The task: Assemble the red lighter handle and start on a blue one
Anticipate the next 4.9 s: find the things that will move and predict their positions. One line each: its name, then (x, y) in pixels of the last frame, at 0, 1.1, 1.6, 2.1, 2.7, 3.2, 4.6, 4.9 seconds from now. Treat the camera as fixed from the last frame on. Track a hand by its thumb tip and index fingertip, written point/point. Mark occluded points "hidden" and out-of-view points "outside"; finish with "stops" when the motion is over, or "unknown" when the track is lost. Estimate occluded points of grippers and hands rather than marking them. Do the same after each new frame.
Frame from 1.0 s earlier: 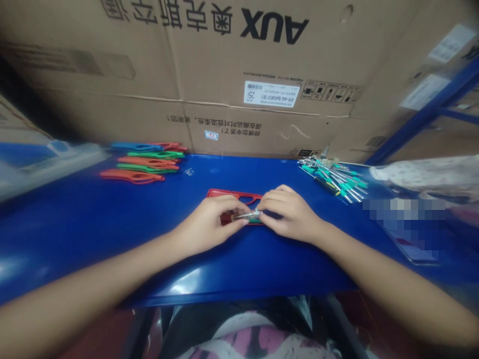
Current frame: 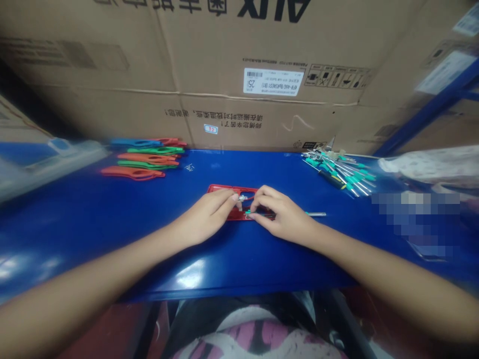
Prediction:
left hand: (241, 195)/(243, 209) (247, 208)/(247, 204) stops

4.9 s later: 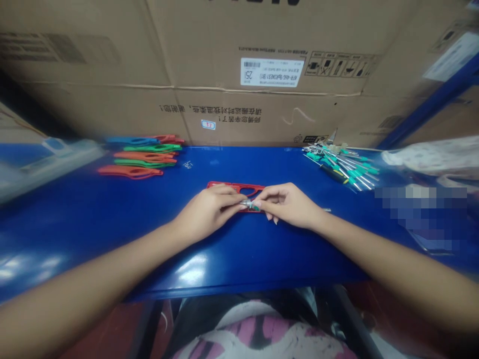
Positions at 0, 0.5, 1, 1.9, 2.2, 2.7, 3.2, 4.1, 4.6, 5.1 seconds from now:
metal lighter tube with green fittings: (257, 208) (263, 208) (257, 207) (267, 206) (262, 206) (260, 206) (261, 205) (257, 203) (259, 203) (263, 202)
left hand: (244, 207)/(250, 203) (237, 213)/(237, 205) (236, 209)/(237, 207) (236, 210)/(234, 199) (244, 211)/(252, 210) (243, 209)/(250, 208) (240, 206)/(246, 206) (238, 206)/(239, 205) stops
right hand: (252, 204)/(253, 208) (259, 212)/(250, 201) (258, 214)/(247, 204) (267, 208)/(259, 203) (263, 211)/(259, 209) (265, 208)/(263, 210) (267, 206)/(267, 208) (261, 205)/(261, 206) (261, 206)/(261, 204) (261, 204)/(262, 201)

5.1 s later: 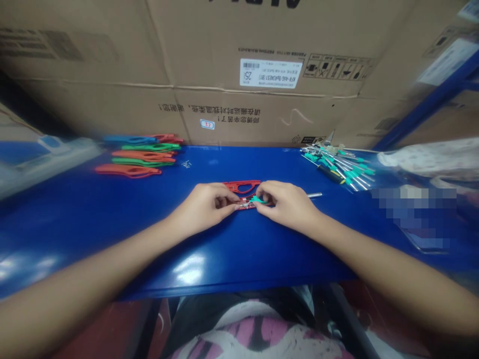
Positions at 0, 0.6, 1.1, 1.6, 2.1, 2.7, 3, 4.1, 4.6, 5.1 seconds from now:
red lighter handle cover half: (234, 186) (234, 186) (234, 186) (232, 187) (242, 175) (250, 195) (248, 201) (245, 198) (246, 192) (244, 200)
red lighter handle base half: (245, 205) (240, 205) (240, 206) (244, 204) (246, 204) (244, 206) (246, 207) (245, 201) (246, 195) (244, 203)
metal lighter tube with green fittings: (261, 201) (296, 197) (278, 201) (282, 200) (276, 201) hidden hidden (315, 191) (313, 184) (308, 181)
left hand: (240, 205)/(241, 203) (232, 208)/(234, 206) (230, 208)/(233, 206) (221, 190)/(223, 182) (227, 181)/(229, 186) (235, 206)/(239, 194) (233, 211)/(238, 201) (231, 206)/(232, 199) (237, 198)/(233, 201) (243, 212)/(250, 197)
right hand: (259, 203)/(260, 201) (255, 222)/(240, 208) (263, 211)/(246, 200) (279, 202)/(276, 203) (269, 190)/(261, 159) (261, 204)/(258, 190) (260, 208)/(256, 195) (263, 202)/(256, 196) (262, 198)/(258, 189) (262, 203)/(252, 196)

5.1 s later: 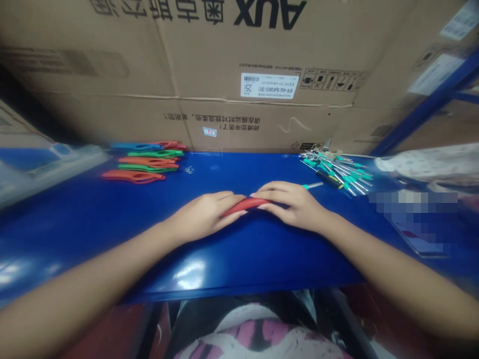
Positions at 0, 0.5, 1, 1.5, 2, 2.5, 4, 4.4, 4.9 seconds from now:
red lighter handle cover half: (245, 204) (243, 194) (244, 198) (241, 196) (241, 206) (236, 187) (250, 196) (246, 201) (252, 203)
red lighter handle base half: (245, 207) (243, 196) (244, 200) (241, 199) (241, 209) (236, 190) hidden hidden hidden
metal lighter tube with green fittings: (306, 186) (288, 186) (279, 193) (276, 196) (273, 203) (267, 185) (286, 182) (284, 186) (281, 192)
black and yellow screwdriver: (331, 179) (331, 179) (331, 179) (331, 179) (331, 179) (331, 179) (283, 146) (201, 158) (241, 146)
tiny silver screw: hidden hidden hidden hidden hidden hidden hidden (180, 169) (218, 177)
left hand: (245, 216)/(251, 202) (235, 203)/(241, 194) (239, 207)/(247, 196) (243, 204)/(235, 216) (242, 216)/(239, 214) (232, 190)/(230, 186) (239, 210)/(242, 194) (238, 215)/(243, 197) (241, 220)/(245, 201)
right hand: (263, 208)/(252, 201) (278, 199)/(268, 178) (273, 198)/(267, 192) (273, 201)/(267, 196) (269, 208)/(268, 206) (268, 195)/(262, 186) (292, 155)/(293, 150) (216, 160)/(214, 159) (254, 135)/(258, 142)

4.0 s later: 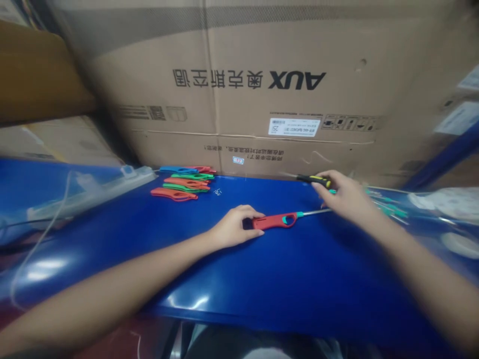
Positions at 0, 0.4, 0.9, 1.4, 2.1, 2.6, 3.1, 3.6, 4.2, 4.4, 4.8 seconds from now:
red lighter handle cover half: (274, 221) (271, 226) (276, 229) (301, 249) stops
metal lighter tube with green fittings: (312, 212) (310, 217) (308, 222) (347, 248) (369, 246) stops
black and yellow screwdriver: (309, 178) (238, 185) (274, 180) (326, 201) (318, 208) (313, 211) (321, 211) (318, 220) (318, 221) stops
tiny silver screw: hidden (216, 192) (250, 202) (288, 228) (280, 231) (280, 234) (281, 242) (286, 255) stops
left hand: (264, 235)/(266, 219) (263, 239)/(268, 222) (266, 244)/(270, 226) (290, 252)/(290, 239) (280, 232)/(286, 240) (282, 231)/(285, 241) (283, 244)/(282, 248) (288, 264)/(286, 263) (290, 263)/(285, 264) stops
right hand: (316, 186)/(317, 181) (246, 186)/(244, 185) (284, 169)/(285, 174) (333, 177)/(321, 187) (319, 191)/(319, 194) (315, 193)/(316, 195) (324, 192)/(326, 194) (318, 199)/(320, 199) (318, 201)/(318, 200) (316, 206)/(321, 191) (311, 221)/(320, 186)

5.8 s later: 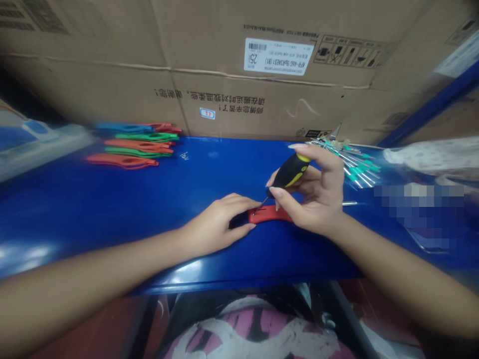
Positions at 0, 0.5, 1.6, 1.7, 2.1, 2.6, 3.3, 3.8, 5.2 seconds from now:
metal lighter tube with green fittings: (349, 203) (347, 204) hidden hidden hidden (362, 203) stops
black and yellow screwdriver: (282, 181) (278, 182) (268, 178) (270, 180) (276, 181) (274, 180) (274, 179) (270, 173) (282, 179)
right hand: (271, 200)/(294, 151) (263, 202)/(282, 154) (277, 166)/(252, 143) (271, 174)/(254, 151) (271, 176)/(258, 153) (279, 178)/(255, 149) (269, 185)/(256, 156) (280, 170)/(254, 139) (270, 180)/(263, 159)

